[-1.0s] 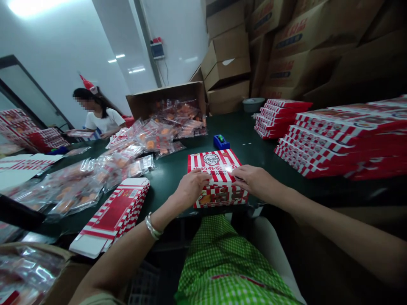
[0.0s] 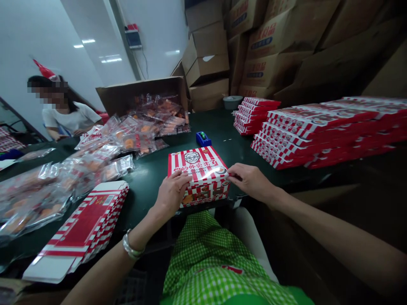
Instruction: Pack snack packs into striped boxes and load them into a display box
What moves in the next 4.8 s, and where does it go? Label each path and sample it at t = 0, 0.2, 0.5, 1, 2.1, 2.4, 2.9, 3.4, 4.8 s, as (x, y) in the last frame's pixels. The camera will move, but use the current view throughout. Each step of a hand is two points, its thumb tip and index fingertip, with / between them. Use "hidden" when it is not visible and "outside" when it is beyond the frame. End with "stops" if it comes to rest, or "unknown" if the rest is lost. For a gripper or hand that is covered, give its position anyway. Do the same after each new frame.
left hand: (186, 183)/(193, 180) (186, 183)/(192, 180) (188, 185)/(193, 181) (183, 185)/(187, 179) (173, 191)/(175, 186) (172, 189)/(174, 187) (176, 193)/(177, 193) (189, 187)/(190, 179) (183, 184)/(184, 185)
right hand: (229, 176)/(228, 178) (231, 179)/(228, 181) (223, 183)/(220, 178) (208, 185)/(200, 181) (202, 186)/(198, 184) (195, 191)/(192, 192) (205, 185)/(201, 179) (227, 173)/(228, 169) (223, 186)/(224, 186)

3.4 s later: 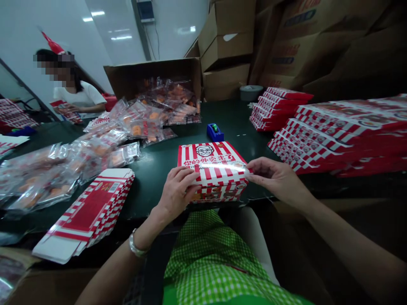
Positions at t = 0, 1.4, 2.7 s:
left hand: (198, 184)/(200, 176) (192, 181)/(193, 181) (182, 179)/(185, 176)
right hand: (245, 175)/(245, 170) (237, 189)/(239, 189) (224, 188)/(212, 182)

